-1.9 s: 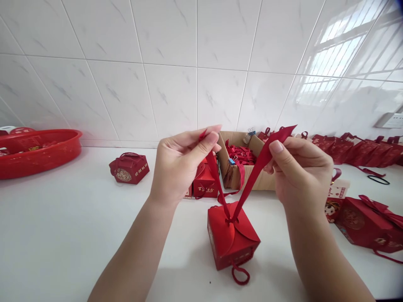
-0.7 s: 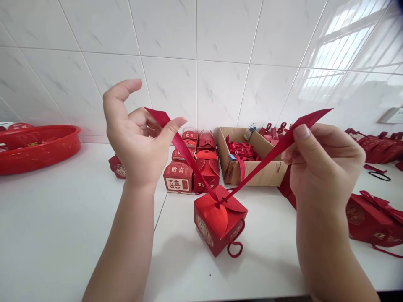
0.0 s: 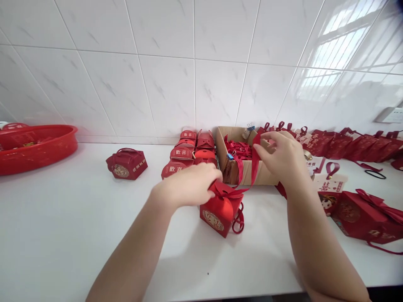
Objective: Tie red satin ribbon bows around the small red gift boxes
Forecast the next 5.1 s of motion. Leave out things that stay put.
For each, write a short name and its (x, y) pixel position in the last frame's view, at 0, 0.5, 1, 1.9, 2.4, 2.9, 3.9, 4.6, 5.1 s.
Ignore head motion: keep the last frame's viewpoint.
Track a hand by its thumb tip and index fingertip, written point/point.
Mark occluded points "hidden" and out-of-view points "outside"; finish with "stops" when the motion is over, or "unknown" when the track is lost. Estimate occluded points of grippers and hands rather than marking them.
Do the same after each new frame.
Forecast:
small red gift box with cord handle: (221, 210) (222, 213) (220, 213) (209, 223) (211, 222) (212, 223) (208, 226) (208, 224) (212, 229)
red satin ribbon: (228, 193) (227, 196) (227, 194) (211, 201) (217, 199) (221, 192) (208, 197) (210, 202) (211, 201)
left hand: (213, 191)/(220, 188) (214, 204)/(213, 203) (213, 208)/(213, 206) (196, 205)/(196, 205) (214, 207)/(207, 202) (223, 200)/(213, 206) (211, 197)/(207, 196) (201, 197)/(195, 203) (214, 185)/(219, 187)
right hand: (255, 145)/(259, 139) (234, 200)/(237, 197) (235, 192)/(239, 191) (222, 201)/(215, 197) (226, 191)/(223, 188) (221, 181)/(222, 177) (211, 205)/(210, 204) (215, 199)/(217, 202) (213, 207)/(212, 214)

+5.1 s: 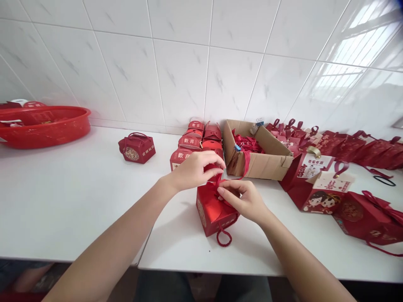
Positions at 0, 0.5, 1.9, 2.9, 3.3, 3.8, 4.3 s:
red satin ribbon: (217, 185) (219, 187) (219, 186) (221, 189) (222, 193) (223, 193) (221, 198)
left hand: (221, 170)/(226, 172) (219, 192)/(215, 185) (216, 186)/(214, 187) (214, 191)/(214, 193) (212, 194)/(214, 196) stops
right hand: (219, 191)/(216, 197) (219, 187)/(217, 192) (223, 189)/(220, 186) (231, 180)/(229, 172) (235, 186)/(226, 178) (237, 197)/(241, 201) (225, 190)/(215, 185)

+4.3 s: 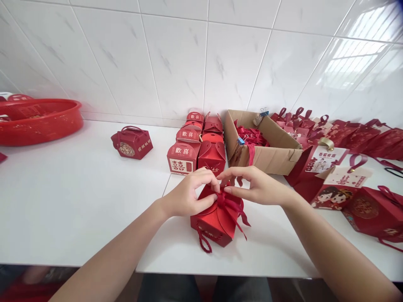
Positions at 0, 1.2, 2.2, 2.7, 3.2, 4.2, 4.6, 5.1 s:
red satin ribbon: (223, 198) (219, 202) (220, 206) (220, 202) (223, 201) (223, 197) stops
left hand: (213, 195)/(218, 196) (208, 192)/(212, 194) (216, 195)/(215, 200) (216, 190)/(213, 195) stops
right hand: (228, 190)/(217, 184) (242, 198)/(217, 210) (240, 201)/(213, 208) (241, 206)/(215, 222) (239, 196)/(214, 199) (240, 189)/(235, 194) (241, 188)/(230, 195) (232, 186)/(219, 191)

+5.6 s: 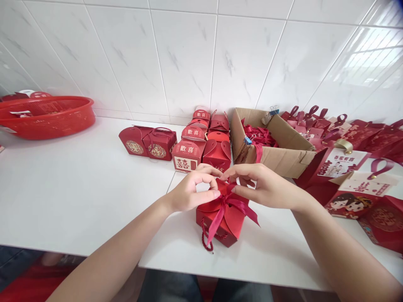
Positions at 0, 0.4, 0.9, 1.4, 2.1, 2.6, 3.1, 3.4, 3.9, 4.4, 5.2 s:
red satin ribbon: (225, 197) (224, 199) (225, 199) (225, 202) (226, 204) (229, 206) (231, 200) (230, 197) stops
left hand: (219, 194)/(214, 200) (220, 191)/(212, 195) (221, 194)/(210, 197) (219, 191)/(208, 194) (216, 191)/(207, 195) (212, 192)/(206, 197) (220, 190)/(206, 193) (225, 194)/(203, 196) (222, 192)/(202, 197) (220, 188)/(200, 190) (230, 193)/(231, 198)
right hand: (234, 190)/(223, 186) (242, 202)/(226, 192) (228, 196)/(232, 207) (230, 203)/(242, 215) (226, 203)/(236, 208) (229, 202)/(242, 210) (230, 183)/(232, 189) (228, 196)/(235, 199) (227, 202)/(237, 209) (233, 198)/(235, 202) (235, 190)/(229, 191)

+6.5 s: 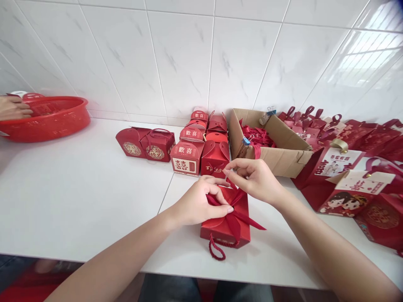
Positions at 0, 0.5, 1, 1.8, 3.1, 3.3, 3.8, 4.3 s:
red satin ribbon: (232, 210) (230, 206) (225, 200) (227, 206) (228, 189) (225, 190) (222, 198) (224, 194)
left hand: (233, 211)/(224, 212) (216, 183)/(215, 191) (215, 180)/(217, 188) (218, 197)/(223, 199) (235, 203)/(232, 203) (226, 188)/(228, 191) (224, 199)/(230, 203) (218, 191)/(222, 197)
right hand: (226, 174)/(225, 178) (234, 170)/(231, 172) (220, 194)/(225, 194) (243, 226)/(238, 233) (255, 173)/(249, 136) (237, 199)/(238, 187) (236, 170)/(227, 170) (228, 193)/(223, 191)

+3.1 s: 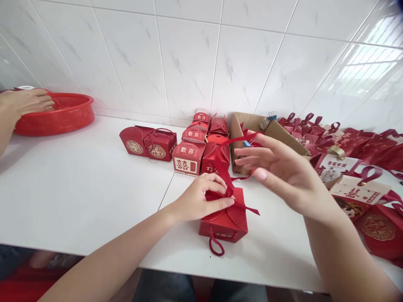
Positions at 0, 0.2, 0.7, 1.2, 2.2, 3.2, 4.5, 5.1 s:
red satin ribbon: (229, 189) (225, 190) (222, 198) (224, 193) (219, 197) (221, 197) (232, 184) (230, 186)
left hand: (235, 203)/(232, 202) (226, 188)/(228, 191) (224, 197)/(230, 202) (219, 190)/(222, 197) (196, 197)/(188, 196) (179, 165)/(180, 158) (225, 189)/(229, 189) (221, 183)/(226, 183)
right hand: (255, 173)/(250, 138) (237, 198)/(238, 188) (237, 171)/(228, 170) (228, 193)/(223, 190) (251, 186)/(266, 210) unknown

